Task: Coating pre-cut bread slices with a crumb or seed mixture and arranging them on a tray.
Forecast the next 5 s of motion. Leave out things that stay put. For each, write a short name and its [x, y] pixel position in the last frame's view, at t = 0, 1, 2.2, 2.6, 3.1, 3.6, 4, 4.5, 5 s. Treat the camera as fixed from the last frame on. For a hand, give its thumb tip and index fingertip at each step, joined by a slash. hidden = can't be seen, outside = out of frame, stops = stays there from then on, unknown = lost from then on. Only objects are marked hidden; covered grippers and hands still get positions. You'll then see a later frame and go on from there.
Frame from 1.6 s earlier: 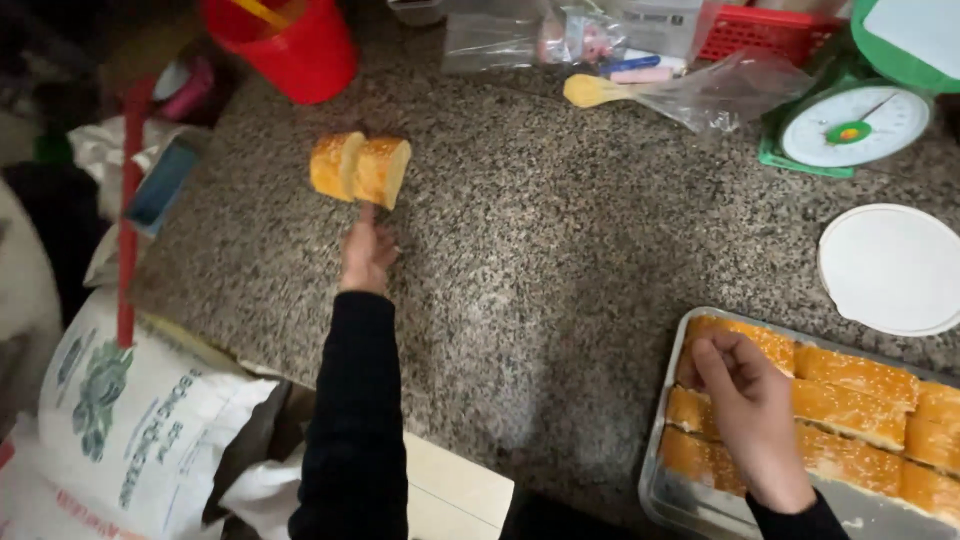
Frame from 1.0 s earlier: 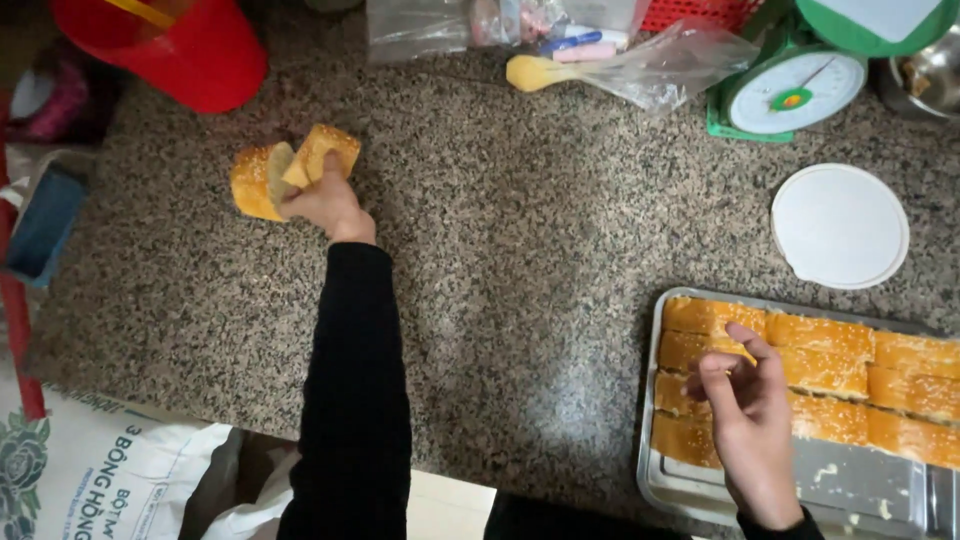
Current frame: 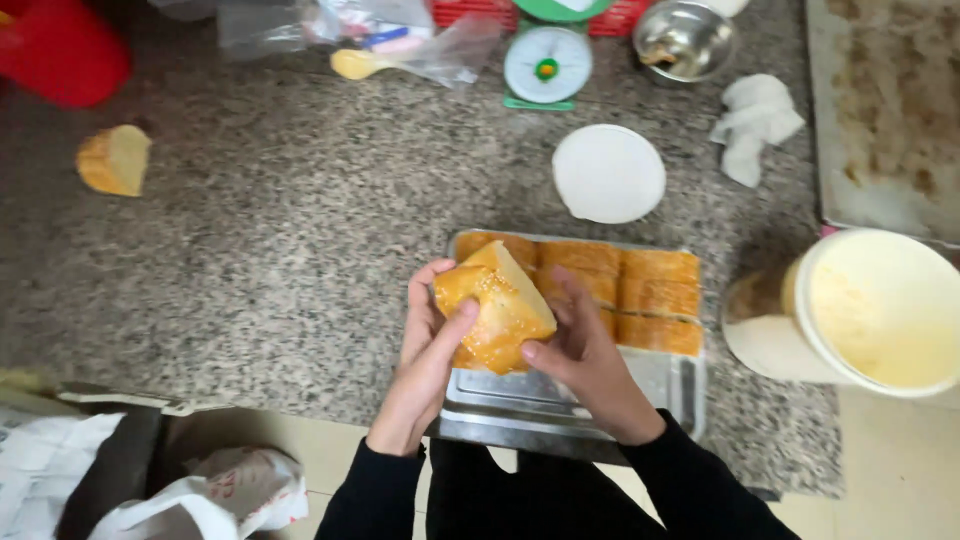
sesame bread slice: [497, 307] outside [899, 310] [945, 284] [879, 299] [874, 286] [878, 297] [900, 277] outside
left hand: [470, 304]/[449, 264] outside [904, 353]/[911, 297] [959, 302]/[913, 222] [862, 304]/[854, 231] [851, 295]/[847, 220] [851, 306]/[853, 229] [883, 302]/[855, 216] outside/[931, 267]
right hand: [520, 350]/[550, 270] outside outside outside outside [956, 342]/[959, 320] [948, 349]/[937, 338] [915, 368]/[938, 293] outside

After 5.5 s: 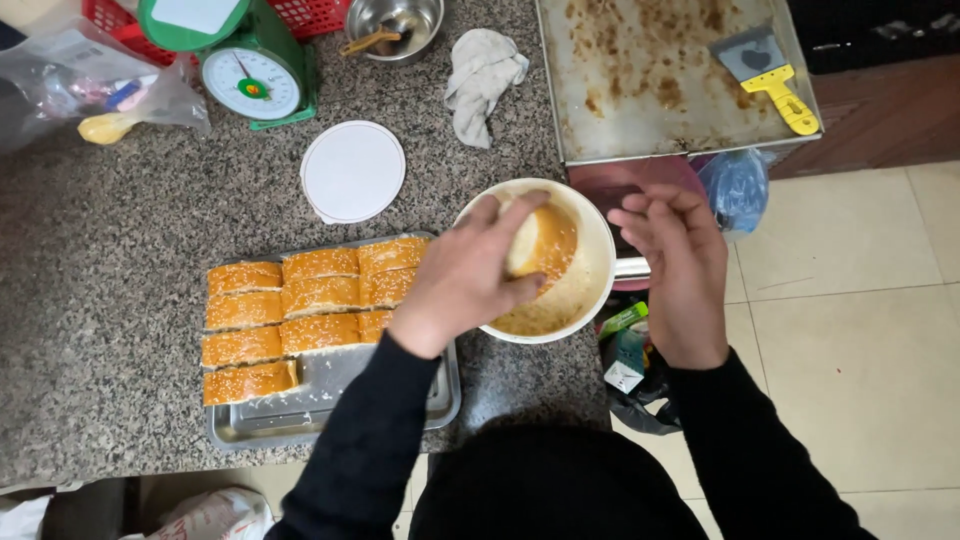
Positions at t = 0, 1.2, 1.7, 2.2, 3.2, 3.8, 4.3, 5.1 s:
sesame bread slice: [540, 245] [529, 240] [498, 255] [490, 285] [319, 395] [337, 380] stops
left hand: [540, 291]/[548, 196] [520, 264]/[530, 167] [454, 268]/[481, 182] [445, 300]/[471, 208] [306, 427]/[270, 393] [308, 427]/[303, 395] [292, 442]/[294, 390] [299, 435]/[298, 395]
right hand: [655, 204]/[651, 191] [684, 215]/[675, 210] [554, 260]/[555, 222] [578, 226]/[574, 219] [378, 409]/[386, 378] [363, 372]/[386, 361] [353, 373]/[385, 365] [349, 375]/[377, 365]

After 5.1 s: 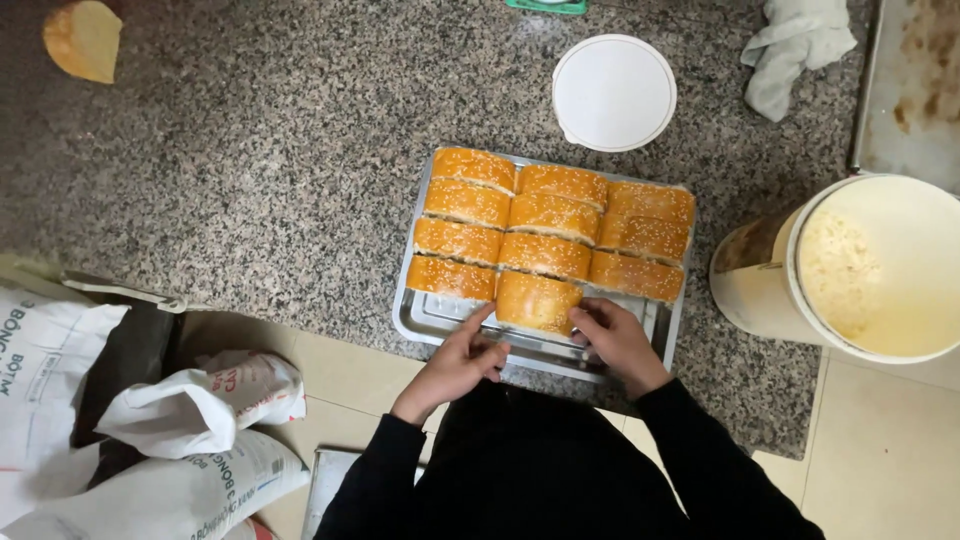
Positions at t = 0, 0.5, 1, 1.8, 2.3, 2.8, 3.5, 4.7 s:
sesame bread slice: [82, 40] [82, 40] [82, 40] outside [322, 107] [705, 210] [875, 284] [954, 229]
left hand: [506, 351]/[489, 308] [208, 178]/[224, 180] [72, 69]/[89, 72] outside [298, 108]/[275, 68] [716, 258]/[667, 130] [861, 329]/[919, 262] [933, 227]/[940, 144]
right hand: [568, 309]/[577, 305] [531, 207]/[523, 206] [404, 157]/[404, 155] [410, 170]/[418, 160] [405, 183]/[432, 125] [710, 265]/[756, 189] outside outside

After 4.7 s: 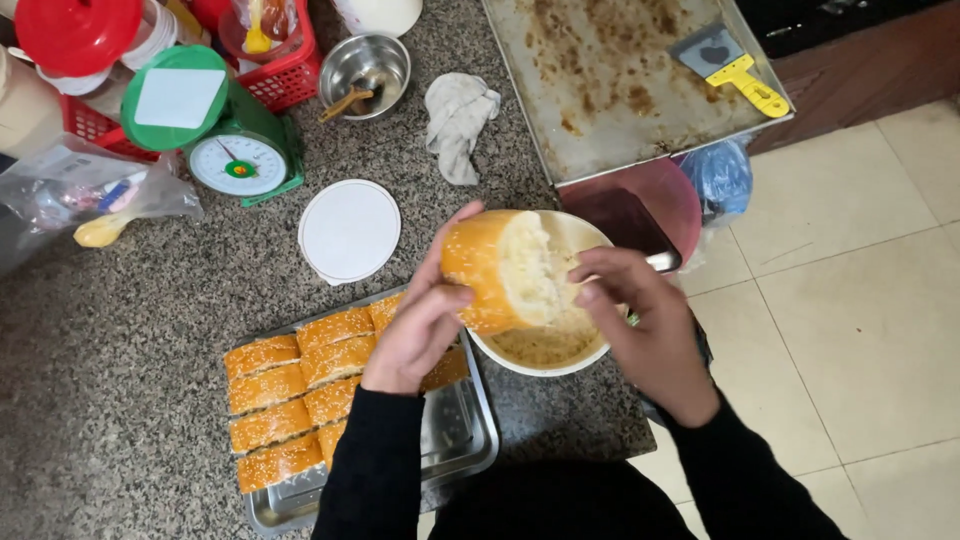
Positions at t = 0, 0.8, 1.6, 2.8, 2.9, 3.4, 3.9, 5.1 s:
sesame bread slice: [502, 272] [467, 287] [535, 289] [413, 276] [408, 272] [397, 266] [440, 274] [571, 260]
white plastic bucket of crumbs: [546, 297] [546, 297] [546, 297] [613, 272] [636, 260] [592, 271] [571, 281] [563, 284]
left hand: [469, 289]/[475, 207] [439, 324]/[420, 222] [530, 347]/[549, 226] [436, 314]/[372, 211] [432, 308]/[361, 205] [417, 297]/[340, 203] [466, 317]/[405, 218] [575, 302]/[577, 228]
right hand: [581, 288]/[582, 254] [530, 362]/[537, 299] [604, 277]/[594, 238] [684, 320]/[691, 269] [699, 323]/[707, 276] [666, 289]/[672, 231] [631, 293]/[660, 302] [682, 274]/[671, 294]

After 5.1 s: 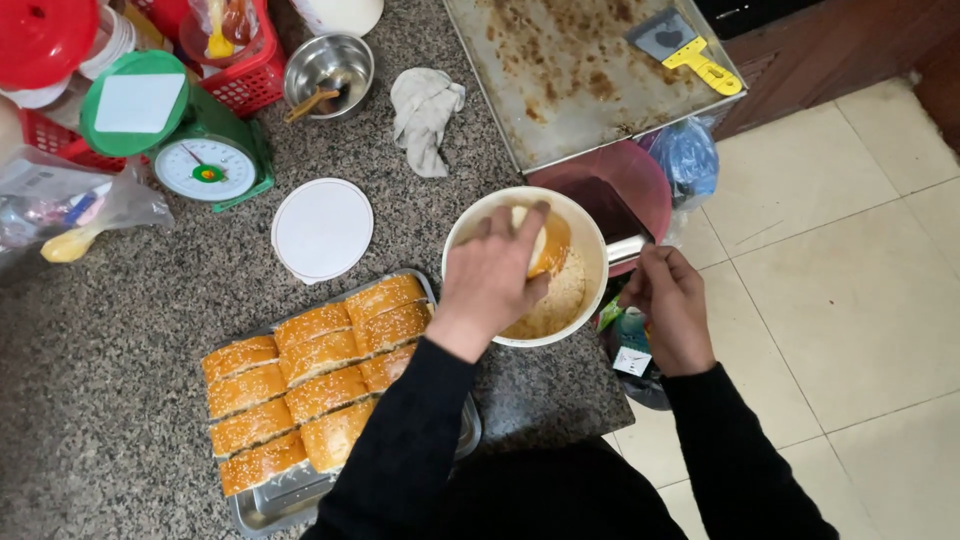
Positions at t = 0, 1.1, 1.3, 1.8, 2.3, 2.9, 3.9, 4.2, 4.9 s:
sesame bread slice: [540, 241] [495, 276] [482, 281] [476, 289] [457, 285] [413, 324] [388, 443] [426, 424] [421, 408]
left hand: [546, 282]/[544, 209] [452, 298]/[468, 218] [439, 299]/[458, 218] [434, 310]/[451, 224] [411, 314]/[422, 226] [382, 359]/[377, 270] [388, 473]/[348, 446] [418, 472]/[405, 441] [401, 465]/[388, 430]
right hand: [647, 248]/[638, 268] [554, 254]/[552, 248] [553, 271]/[556, 251] [566, 261]/[567, 253] [528, 308]/[513, 293] [441, 368]/[439, 359] [430, 449]/[436, 422] [445, 405]/[464, 387] [467, 389]/[480, 386]

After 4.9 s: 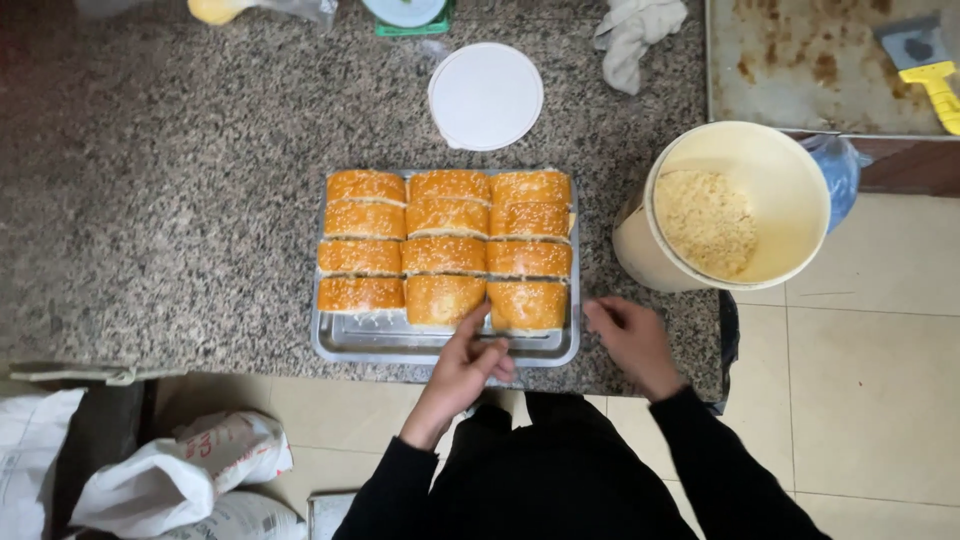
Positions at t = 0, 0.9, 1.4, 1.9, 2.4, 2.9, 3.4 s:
white plastic bucket of crumbs: [725, 207] [696, 167] [597, 58] [525, 57] stops
round white lid: [485, 96] [481, 107] outside [536, 12] stops
white cloth rag: [636, 37] [636, 37] [636, 37] [627, 14] [662, 104] [783, 188] [766, 207]
left hand: [503, 344]/[487, 310] [464, 101]/[412, 91] outside [565, 75]/[559, 51] outside [871, 240]/[900, 186] [802, 209]/[793, 183]
right hand: [589, 301]/[589, 306] [770, 189]/[764, 205] [661, 53]/[655, 74] [612, 17]/outside [707, 84]/[696, 74] [812, 195]/[806, 176] [844, 221]/[761, 207]

